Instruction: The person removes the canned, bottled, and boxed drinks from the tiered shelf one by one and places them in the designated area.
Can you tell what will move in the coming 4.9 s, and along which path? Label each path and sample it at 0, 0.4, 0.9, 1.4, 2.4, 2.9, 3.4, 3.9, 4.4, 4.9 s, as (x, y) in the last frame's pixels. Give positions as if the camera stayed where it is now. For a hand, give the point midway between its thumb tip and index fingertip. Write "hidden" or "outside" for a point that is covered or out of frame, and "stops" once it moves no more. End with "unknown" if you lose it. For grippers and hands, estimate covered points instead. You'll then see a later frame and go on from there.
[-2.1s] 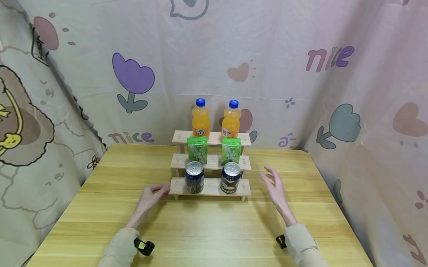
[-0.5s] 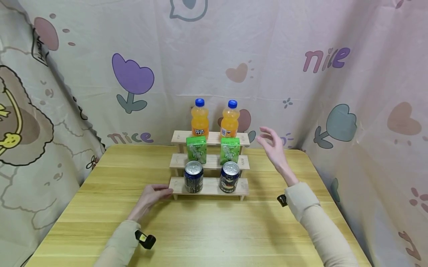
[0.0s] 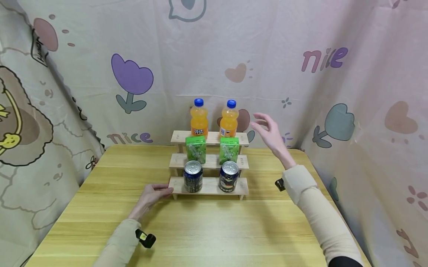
orange soda bottle with blue cap: (229, 122) (229, 122) (229, 122) (229, 122) (229, 121) (230, 121) (232, 119) (241, 118) (257, 123) (270, 135)
right hand: (250, 118) (242, 111) (232, 107) (226, 105) (225, 104) (225, 104) (230, 101) (241, 99) (259, 104) (273, 118)

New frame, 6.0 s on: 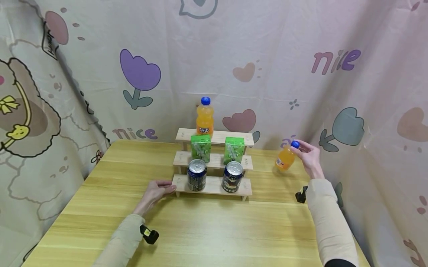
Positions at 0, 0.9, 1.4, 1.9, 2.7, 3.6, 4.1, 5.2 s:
right hand: (290, 144) (292, 147) (291, 148) (291, 148) (294, 143) (283, 126) (262, 120) (214, 104)

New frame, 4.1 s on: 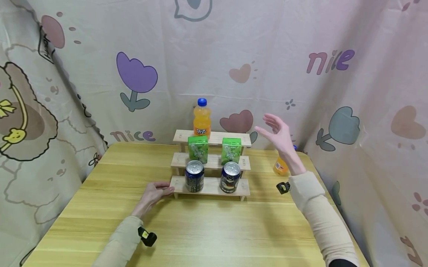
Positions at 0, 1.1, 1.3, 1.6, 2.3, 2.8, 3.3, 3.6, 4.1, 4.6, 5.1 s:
orange soda bottle with blue cap: (202, 119) (202, 119) (202, 119) (202, 119) (202, 120) (202, 120) (202, 119) (203, 119) (208, 115) (218, 112) (238, 114)
right hand: (258, 121) (210, 105) (205, 104) (200, 103) (195, 101) (193, 101) (194, 101) (195, 101) (202, 95) (216, 90) (237, 93)

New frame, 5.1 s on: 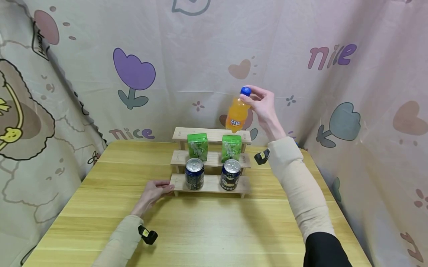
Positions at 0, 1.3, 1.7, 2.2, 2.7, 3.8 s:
orange soda bottle with blue cap: (238, 111) (270, 137) (270, 144) (268, 152) (267, 156) (266, 156)
right hand: (237, 90) (274, 120) (274, 128) (271, 138) (270, 142) (269, 143)

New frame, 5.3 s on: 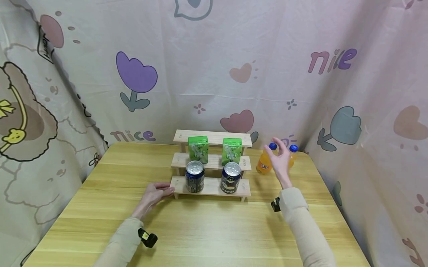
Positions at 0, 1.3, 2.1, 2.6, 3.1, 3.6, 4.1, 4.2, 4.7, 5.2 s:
green drink carton: (231, 151) (231, 151) (231, 152) (232, 151) (234, 151) (238, 150) (246, 151) (249, 152) (263, 157) (276, 165)
right hand: (266, 142) (235, 144) (232, 145) (233, 145) (236, 145) (244, 145) (253, 148) (255, 149) (269, 154) (282, 163)

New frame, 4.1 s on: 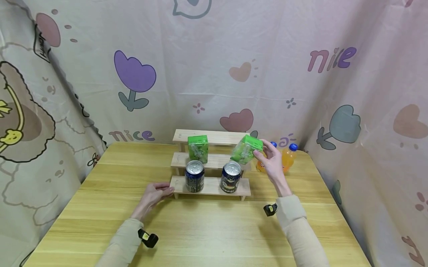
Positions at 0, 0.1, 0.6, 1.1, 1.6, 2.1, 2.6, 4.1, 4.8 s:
green drink carton: (246, 151) (249, 151) (263, 156) (276, 164) (287, 170) (291, 172) (292, 176) stops
right hand: (253, 147) (255, 148) (269, 154) (282, 162) (293, 167) (296, 169) stops

